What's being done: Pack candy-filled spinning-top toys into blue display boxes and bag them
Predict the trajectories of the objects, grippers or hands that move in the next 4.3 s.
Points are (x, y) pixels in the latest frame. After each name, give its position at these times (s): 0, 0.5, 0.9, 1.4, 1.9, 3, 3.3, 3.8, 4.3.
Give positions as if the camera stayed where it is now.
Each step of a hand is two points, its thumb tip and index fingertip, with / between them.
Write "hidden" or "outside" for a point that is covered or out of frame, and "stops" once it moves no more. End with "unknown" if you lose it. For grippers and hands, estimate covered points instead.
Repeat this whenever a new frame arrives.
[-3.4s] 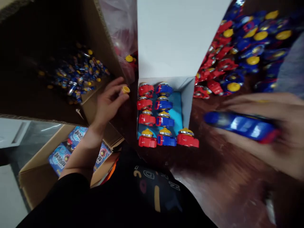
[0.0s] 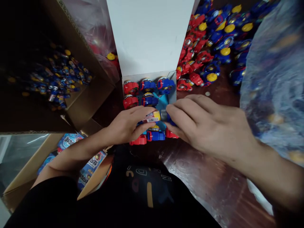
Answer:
blue spinning-top toy with yellow cap: (171, 116) (192, 113) (197, 103) (172, 101) (168, 99) stops
red spinning-top toy with yellow cap: (196, 79) (196, 79) (196, 79) (196, 79) (190, 78) hidden (213, 101) (198, 93) (227, 126)
candy tube with yellow end: (150, 118) (151, 114) (164, 107) hidden hidden hidden hidden hidden hidden
candy tube with yellow end: hidden hidden hidden hidden hidden (167, 120) (161, 109) (152, 97) (173, 118)
left hand: (154, 124)/(157, 114) (156, 123)/(160, 118) (161, 117)/(164, 95) (160, 101)/(163, 94) (81, 77)/(80, 81) (174, 127)/(182, 112) (169, 118)/(177, 105) (161, 102)/(159, 87) (183, 125)/(179, 123)
right hand: (169, 118)/(170, 113) (195, 127)/(210, 91) (205, 95)/(187, 92) (168, 109)/(165, 100) (185, 86)/(185, 78) (194, 121)/(235, 103) unknown

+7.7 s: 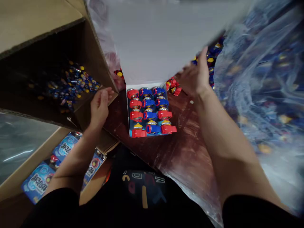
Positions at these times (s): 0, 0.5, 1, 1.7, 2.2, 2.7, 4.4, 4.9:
blue display box with white-lined lid: (149, 108) (154, 109) (151, 106) (146, 103) (149, 114) stops
left hand: (105, 91)/(112, 92) (131, 116)/(125, 115) (131, 125)/(126, 126) (150, 135)/(163, 123) unknown
right hand: (204, 45)/(171, 59) (176, 119)/(177, 115) (170, 123)/(171, 123) (195, 131)/(195, 122) outside unknown

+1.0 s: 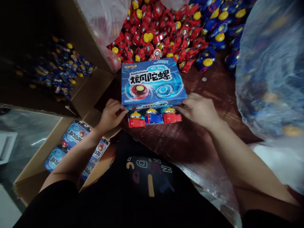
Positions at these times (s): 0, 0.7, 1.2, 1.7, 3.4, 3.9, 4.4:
blue display box with white-lined lid: (152, 89) (146, 84) (150, 97) stops
clear plastic bag: hidden hidden hidden hidden hidden (203, 180) (165, 150)
left hand: (129, 111)/(125, 112) (150, 121)/(166, 107) unknown
right hand: (174, 107)/(175, 107) (205, 114)/(205, 104) outside unknown

